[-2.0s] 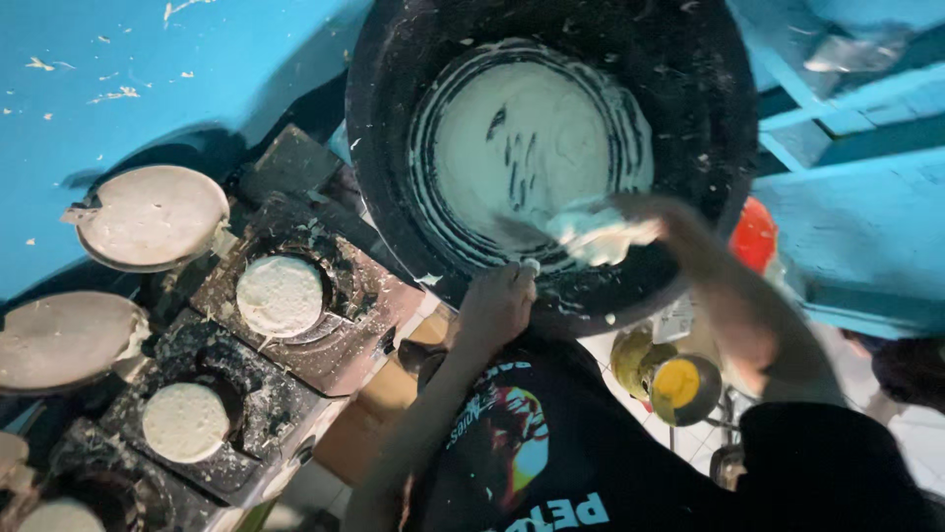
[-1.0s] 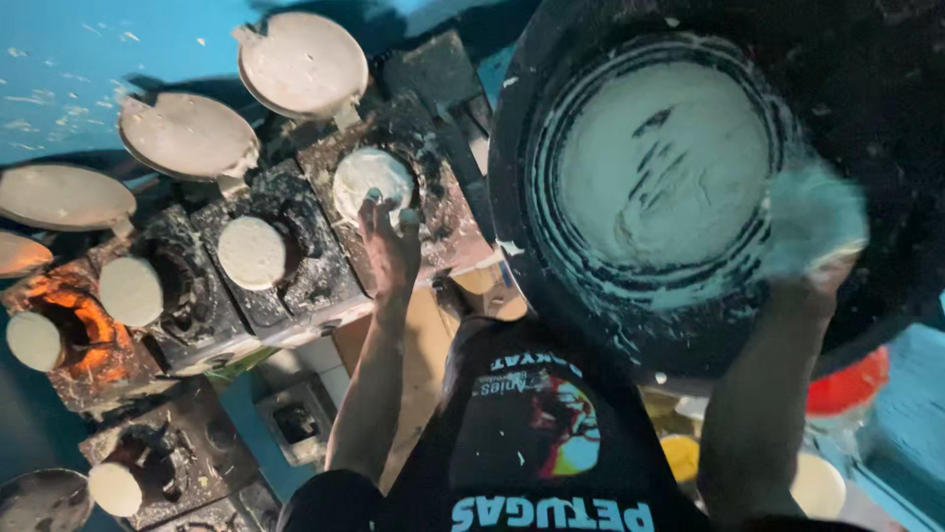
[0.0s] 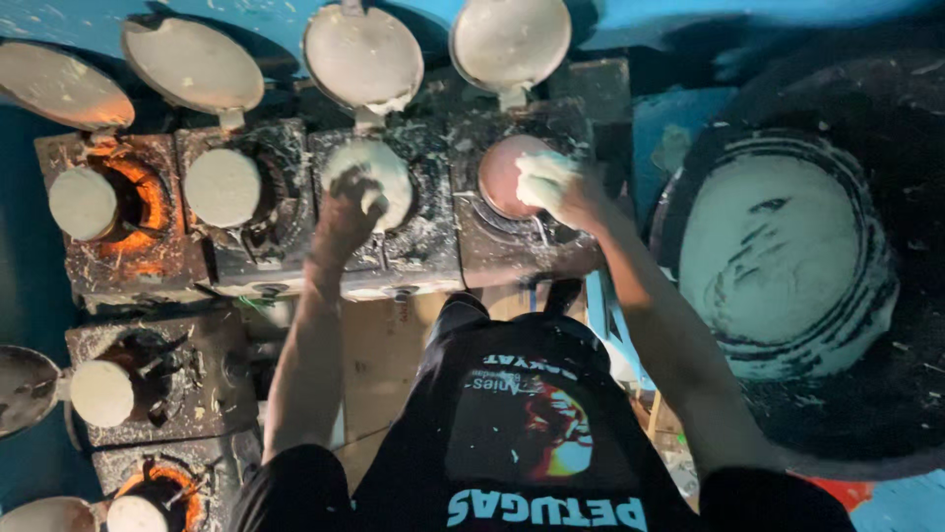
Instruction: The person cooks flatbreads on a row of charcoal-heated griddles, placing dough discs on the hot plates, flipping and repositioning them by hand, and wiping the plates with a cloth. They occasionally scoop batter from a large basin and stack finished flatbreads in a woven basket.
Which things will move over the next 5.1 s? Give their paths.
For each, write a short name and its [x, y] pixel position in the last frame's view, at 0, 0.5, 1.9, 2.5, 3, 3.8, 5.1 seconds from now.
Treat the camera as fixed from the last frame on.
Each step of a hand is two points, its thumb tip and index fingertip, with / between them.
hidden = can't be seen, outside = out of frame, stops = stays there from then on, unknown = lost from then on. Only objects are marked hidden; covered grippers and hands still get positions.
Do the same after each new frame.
lump of white dough: [543, 177] [538, 168] [541, 161] [474, 197] [366, 205] [413, 157] [378, 169]
stack of thin flatbreads: [366, 183] [369, 189] [367, 187] [229, 146] [206, 186] [223, 186] [188, 183]
left hand: [387, 197]/[378, 177] [410, 232]/[388, 198] [405, 231]/[382, 196] [244, 171]/[231, 144] [251, 221]/[241, 194] [279, 224]/[258, 196] [210, 194]/[189, 172]
right hand: [532, 188]/[522, 175] [526, 186]/[534, 162] [519, 153]/[517, 149] [473, 170]/[450, 176] [340, 242]/[357, 220] [380, 189]/[403, 174] [381, 128]/[352, 143]

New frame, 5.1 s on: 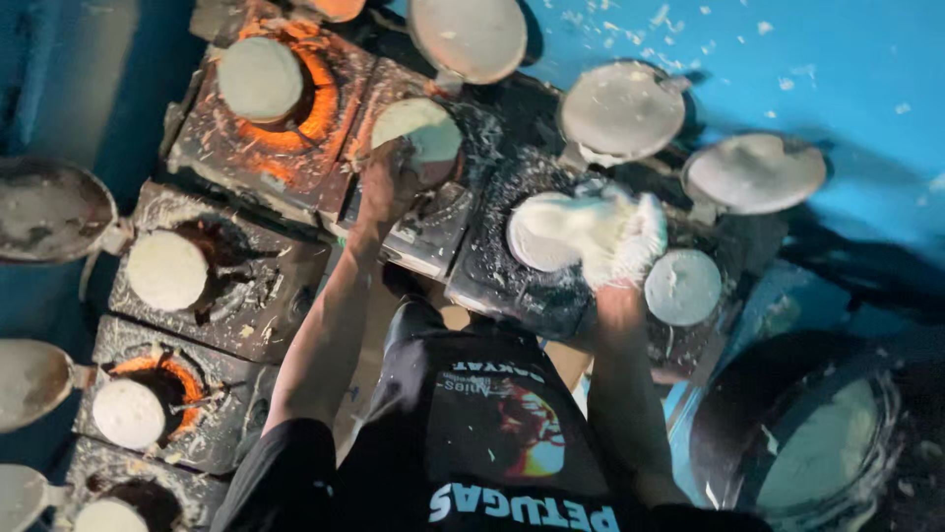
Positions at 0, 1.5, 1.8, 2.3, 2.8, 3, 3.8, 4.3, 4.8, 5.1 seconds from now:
lump of white dough: [608, 233] [464, 154] [445, 149] [487, 139] [500, 167] [499, 192] [271, 69] [299, 62] [275, 63] [230, 78]
stack of thin flatbreads: [416, 137] [167, 268] [167, 268] [156, 265] [150, 262] [150, 262] [136, 269] [166, 267] stops
left hand: [414, 149]/[408, 118] [217, 315]/[180, 275] [215, 325]/[180, 277] [191, 292]/[161, 260] [306, 114]/[267, 81] [322, 95]/[265, 57] [181, 286]/[164, 268] [228, 295]/[200, 275] [210, 287]/[195, 266] [214, 285]/[197, 268]
right hand: [640, 204]/[597, 196] [448, 173]/[462, 158] [427, 151]/[438, 131] [452, 135]/[456, 116] [555, 137]/[498, 120] [525, 173]/[485, 168] [263, 68]/[276, 71] [297, 83]/[314, 76] [249, 59]/[259, 63] [205, 52]/[206, 63]

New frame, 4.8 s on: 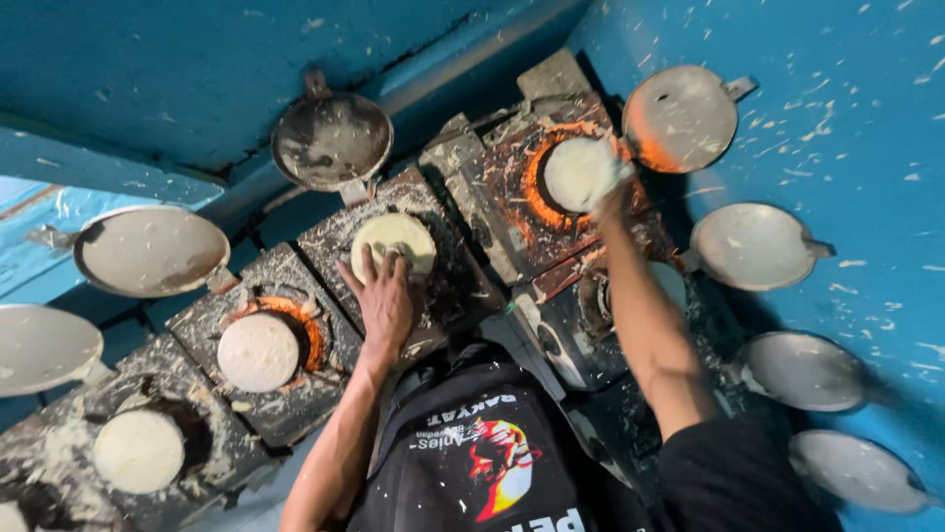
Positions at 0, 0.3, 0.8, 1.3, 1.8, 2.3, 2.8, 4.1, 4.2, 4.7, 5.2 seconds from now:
lump of white dough: [596, 170] [567, 162] [620, 179] [505, 246] [401, 254] [390, 256] [402, 244] [394, 290] [345, 321] [287, 333] [252, 355]
stack of thin flatbreads: [393, 248] [390, 250] [390, 248] [245, 258] [248, 345] [246, 342] [253, 338] [127, 369] [59, 405] [124, 446] [117, 445]
left hand: [400, 282]/[401, 258] [400, 281]/[396, 258] [414, 296]/[402, 262] [266, 298]/[248, 277] [283, 378]/[269, 360] [280, 364]/[270, 347] [296, 369]/[275, 343] [148, 382]/[136, 372] [101, 416]/[81, 405] [182, 460]/[159, 445] [179, 437]/[154, 433]
right hand: [585, 157]/[578, 157] [573, 139]/[553, 137] [642, 138]/[616, 127] [500, 214]/[483, 222] [403, 287]/[398, 248] [375, 286]/[370, 246] [379, 250]/[384, 212] [371, 270]/[360, 265] [323, 314]/[318, 308] [283, 370]/[282, 349] [236, 392]/[225, 356]

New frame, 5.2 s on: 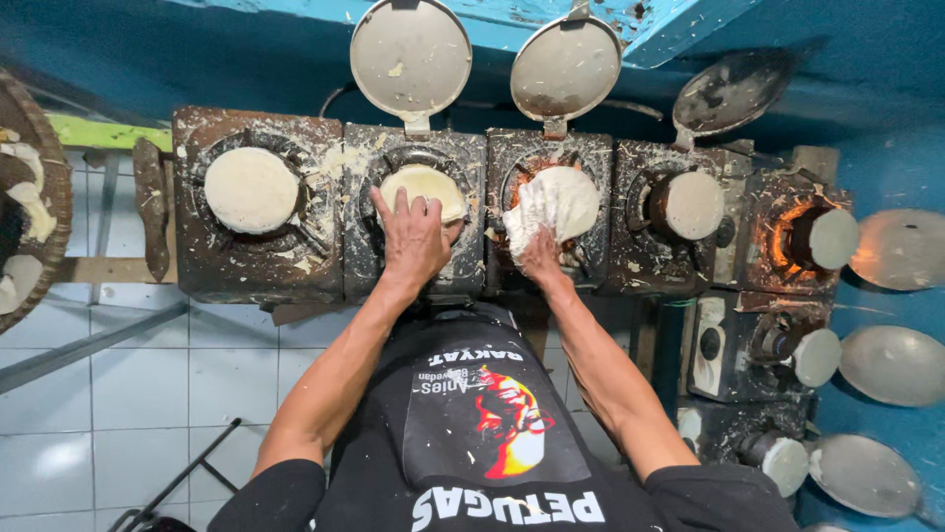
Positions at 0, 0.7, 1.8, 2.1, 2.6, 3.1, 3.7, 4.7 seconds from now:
lump of white dough: [546, 207] [645, 187] [547, 256] [418, 181] [452, 187] [473, 209] [439, 217] [463, 238]
stack of thin flatbreads: [422, 199] [407, 202] [359, 150] [262, 171] [278, 185] [277, 184] [268, 181] [25, 143]
left hand: [451, 228]/[432, 212] [439, 239]/[428, 221] [354, 164]/[337, 143] [259, 202]/[261, 182] [276, 232]/[272, 201] [292, 240]/[273, 207] [277, 231]/[267, 208] outside
right hand: [505, 226]/[518, 193] [674, 169]/[644, 157] [540, 236]/[523, 227] [394, 196]/[386, 178] [437, 198]/[454, 192] [455, 190]/[470, 171] [451, 195]/[433, 182] [489, 197]/[450, 199]

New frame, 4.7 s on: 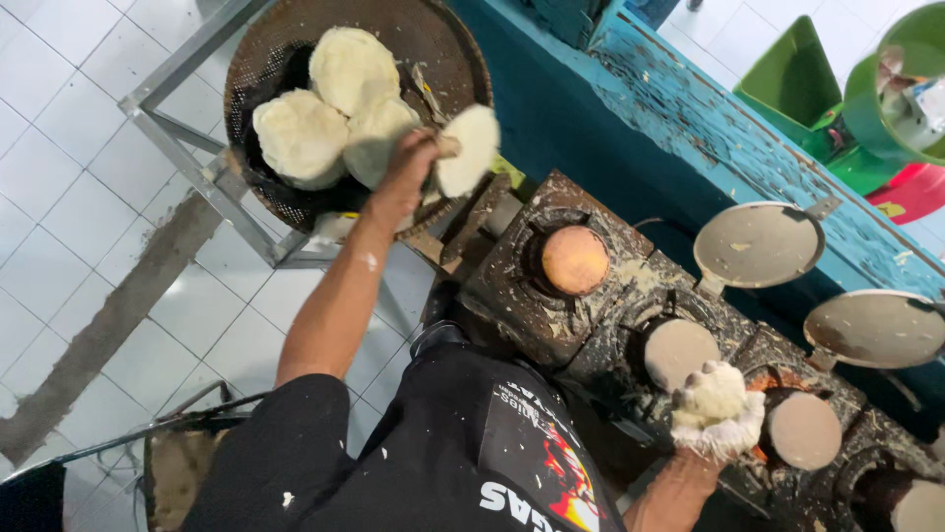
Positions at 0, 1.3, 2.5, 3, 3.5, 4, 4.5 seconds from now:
lump of white dough: [715, 408] [579, 278] [638, 296] [637, 387] outside outside outside
stack of thin flatbreads: [465, 149] [361, 89] [361, 89] [361, 89] hidden hidden hidden
left hand: [453, 148]/[455, 145] [505, 280]/[528, 266] [501, 284]/[537, 264] [489, 290]/[509, 271] [550, 508]/[565, 521] outside outside
right hand: [765, 395]/[727, 372] [555, 287]/[562, 263] [659, 303]/[664, 284] [670, 397]/[657, 360] outside outside outside

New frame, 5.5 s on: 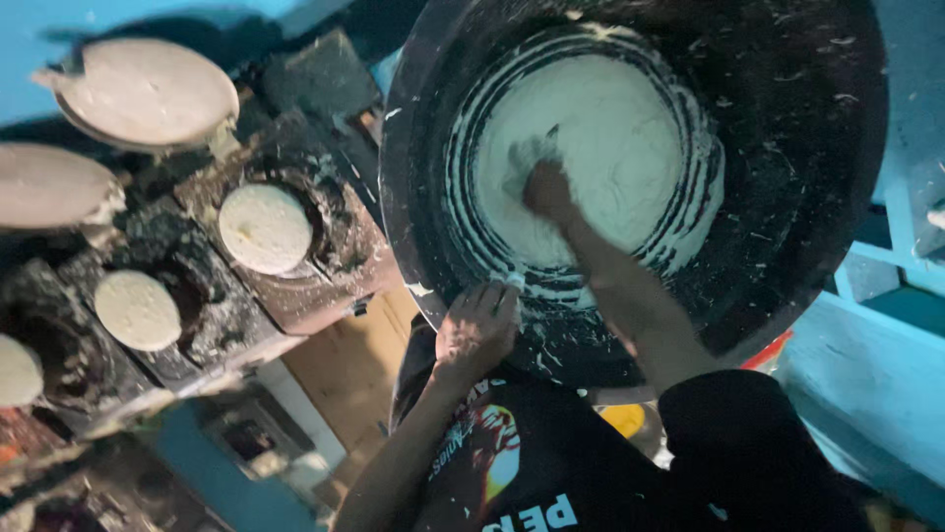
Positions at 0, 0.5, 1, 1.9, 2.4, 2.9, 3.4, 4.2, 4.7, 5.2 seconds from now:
lump of white dough: [534, 163] [604, 287] [936, 242] [639, 247] [612, 256] [828, 316] [612, 255] [355, 262] [261, 250] [248, 261]
thin round flatbread: [264, 228] [264, 228] [264, 228] [260, 227] [268, 230] [267, 230] [259, 234] [115, 318] [131, 316] [157, 293]
left hand: [513, 313]/[515, 286] [520, 306]/[524, 287] [521, 311]/[521, 291] [323, 234]/[270, 214] [262, 249]/[239, 234] [207, 224]/[172, 217] [214, 215]/[157, 185] [86, 323]/[19, 304] [116, 337]/[55, 321] [191, 326]/[165, 306]
right hand: [527, 176]/[536, 160] [575, 281]/[590, 285] [805, 288]/[822, 260] [683, 224]/[662, 222] [668, 231]/[608, 217] outside/[917, 287] [657, 221]/[626, 211] [328, 265]/[331, 240] [263, 292]/[254, 273] [244, 293]/[227, 282]

